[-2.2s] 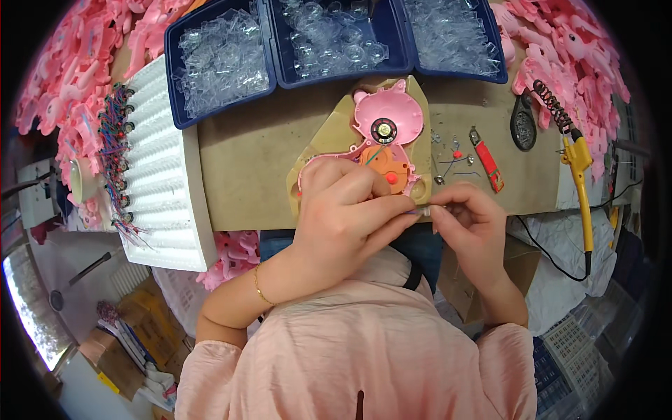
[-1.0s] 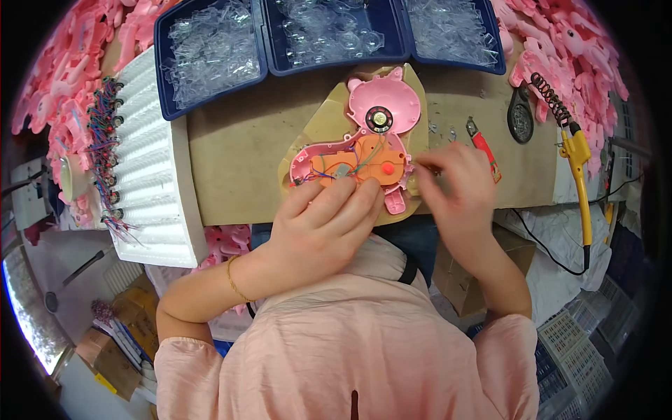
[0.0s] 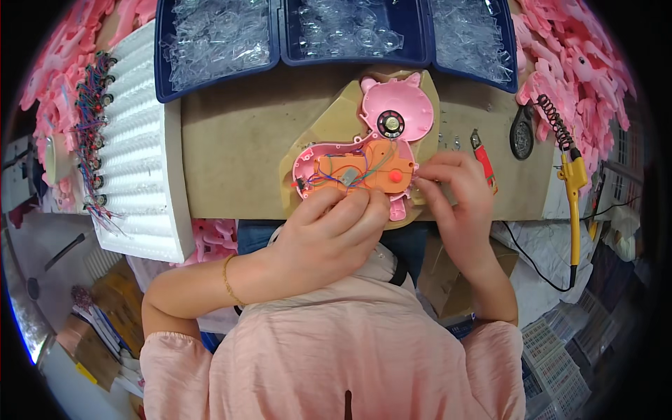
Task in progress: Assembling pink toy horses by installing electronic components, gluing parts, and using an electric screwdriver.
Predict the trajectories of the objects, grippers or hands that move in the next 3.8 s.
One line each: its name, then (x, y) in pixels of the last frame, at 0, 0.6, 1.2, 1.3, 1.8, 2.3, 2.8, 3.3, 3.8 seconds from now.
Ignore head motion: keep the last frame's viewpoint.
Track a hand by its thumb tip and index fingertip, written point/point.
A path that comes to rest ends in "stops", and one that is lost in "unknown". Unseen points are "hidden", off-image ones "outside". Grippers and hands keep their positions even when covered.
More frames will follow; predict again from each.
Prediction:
pink horse half shell with blue link: hidden hidden hidden hidden outside outside (128, 117) (271, 130) (335, 154)
small clear plastic piece: hidden hidden hidden hidden hidden (465, 138) (416, 183) (416, 185) hidden
left hand: (354, 232)/(368, 209) (356, 230)/(382, 204) (356, 229)/(373, 206) (358, 236)/(379, 211) outside unknown
right hand: (418, 185)/(422, 175) (422, 189)/(427, 182) (434, 88)/(436, 70) (411, 39)/(406, 23) (430, 58)/(423, 44) (457, 140)/(450, 116) (415, 201)/(426, 175) (373, 243)/(361, 230) (377, 218)/(377, 204)

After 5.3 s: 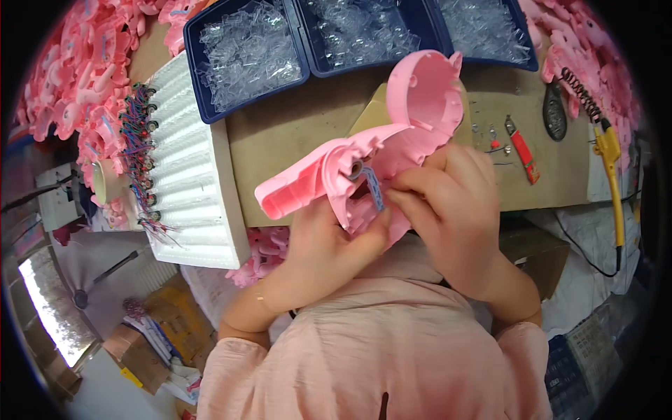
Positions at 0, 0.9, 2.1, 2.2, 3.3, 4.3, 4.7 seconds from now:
pink toy horse body with gearbox: (401, 156) (401, 156) (417, 145) (418, 143) (421, 151) stops
pink horse half shell with blue link: (376, 163) (458, 151) (435, 121) (436, 122) (416, 163) (425, 146) (425, 146)
left hand: (378, 211)/(368, 175) (386, 218)/(395, 184) (387, 196)/(372, 144) (398, 200)/(388, 139) (409, 202)/(421, 147) (406, 191)/(427, 145) (433, 190)/(431, 140)
right hand: (410, 198)/(414, 189) (442, 196)/(413, 140) (433, 203)/(391, 151) (432, 204)/(395, 157) (403, 79)/(415, 71) (442, 29)/(446, 51) unknown

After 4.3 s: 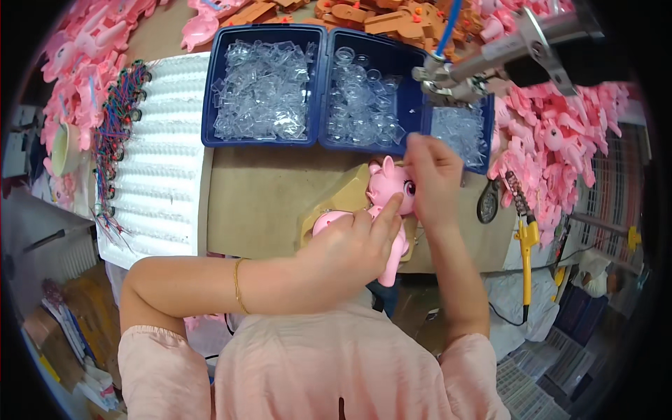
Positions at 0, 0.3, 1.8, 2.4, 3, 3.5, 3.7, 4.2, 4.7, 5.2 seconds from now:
black electric screwdriver: (546, 52) (503, 45) (581, 249) (595, 287) (548, 300) (582, 209) (560, 205) (593, 221) (512, 204) (567, 271)
left hand: (360, 249)/(385, 218) (381, 251)/(389, 214) (371, 231)/(393, 189) (373, 226)/(394, 186) (370, 222)/(391, 188) (278, 79)/(284, 76) (279, 74)/(283, 72) (299, 42)/(296, 49) (301, 277)/(308, 260) (327, 299)/(326, 295)
right hand: (430, 139)/(425, 156) (597, 91)/(584, 84) unknown

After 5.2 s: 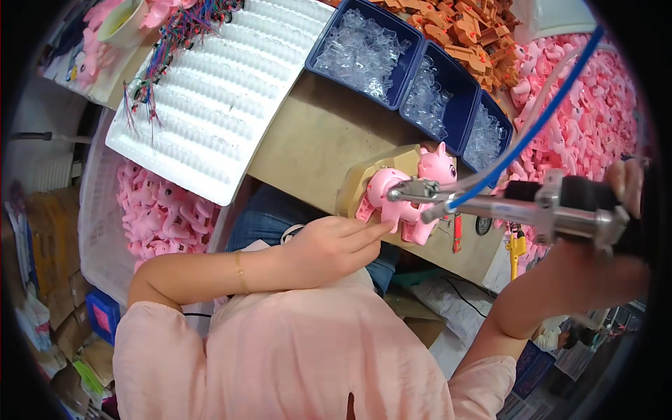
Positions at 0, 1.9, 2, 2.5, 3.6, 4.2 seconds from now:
pink toy horse body with gearbox: (412, 195) (412, 195) (412, 195) (407, 187) (362, 229) (353, 195)
pink horse half shell with blue link: (412, 195) (412, 195) (412, 195) (407, 187) (362, 229) (353, 195)
black electric screwdriver: (578, 213) (503, 102) stops
clear plastic insert: hidden hidden hidden (404, 202) (360, 199) (338, 161)
left hand: (364, 251)/(366, 246) (389, 208)/(408, 188) (388, 211)/(408, 189) (387, 206)/(409, 188) (356, 240)/(366, 224) (354, 238)/(359, 195)

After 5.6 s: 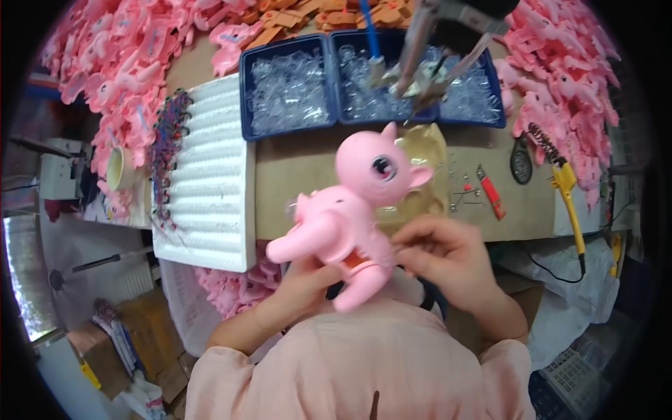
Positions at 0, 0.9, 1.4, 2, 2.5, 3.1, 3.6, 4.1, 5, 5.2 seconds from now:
pink toy horse body with gearbox: (350, 215) (360, 216) (372, 267) (336, 230) (212, 308) hidden hidden hidden hidden hidden
pink horse half shell with blue link: (350, 215) (360, 216) (372, 267) (326, 227) hidden hidden hidden hidden hidden hidden
pink horse half shell with cream link: hidden hidden hidden hidden hidden hidden hidden hidden (422, 187) (404, 189)
orange gearbox: hidden hidden hidden hidden hidden hidden hidden (325, 8) (297, 125) (315, 176)
clear plastic insert: (297, 210) (307, 214) (339, 318) hidden hidden hidden hidden hidden hidden hidden
left hand: (346, 267)/(345, 226) (373, 282)/(361, 236) (365, 290)/(350, 242) (310, 245)/(353, 234) (212, 308)/(210, 303) (284, 143)/(291, 130) (344, 14)/outside (335, 15)/(305, 17) (265, 114)/(272, 103) (288, 176)/(296, 155)
right hand: (406, 250)/(402, 233) (363, 270)/(367, 212) (481, 235)/(412, 228) (360, 263)/(367, 161) (410, 189)/(399, 181) (501, 61)/(502, 61) (488, 78)/(485, 73) (490, 56)/(495, 59) (453, 216)/(472, 202) (411, 254)/(426, 212)

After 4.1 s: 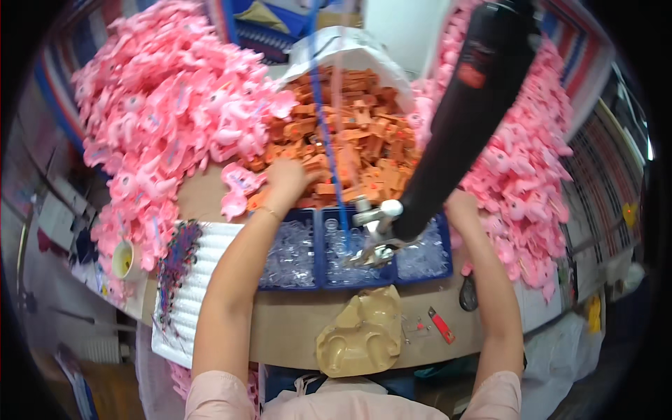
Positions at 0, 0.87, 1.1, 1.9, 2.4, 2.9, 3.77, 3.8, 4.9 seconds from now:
pink horse half shell with cream link: hidden (378, 328) (366, 328) (360, 326) stops
orange gearbox: (312, 168) (287, 285) (298, 323) (355, 361) (348, 356) (339, 349) (365, 362) (367, 359) (355, 347)
left hand: (319, 177)/(295, 173) (265, 277)/(268, 263) (280, 323)/(284, 305) (344, 366)/(363, 353) (343, 367)/(343, 339) (337, 367)/(331, 337) (353, 377)/(361, 351) (356, 373)/(363, 346) (134, 328)/(138, 316)
right hand: (444, 200)/(448, 200) (401, 347)/(414, 337) (371, 374)/(381, 345) (361, 381)/(359, 340) (362, 378)/(361, 334) (369, 344)/(367, 335) (379, 369)/(377, 346) (384, 362)/(381, 340) (341, 381)/(330, 371)

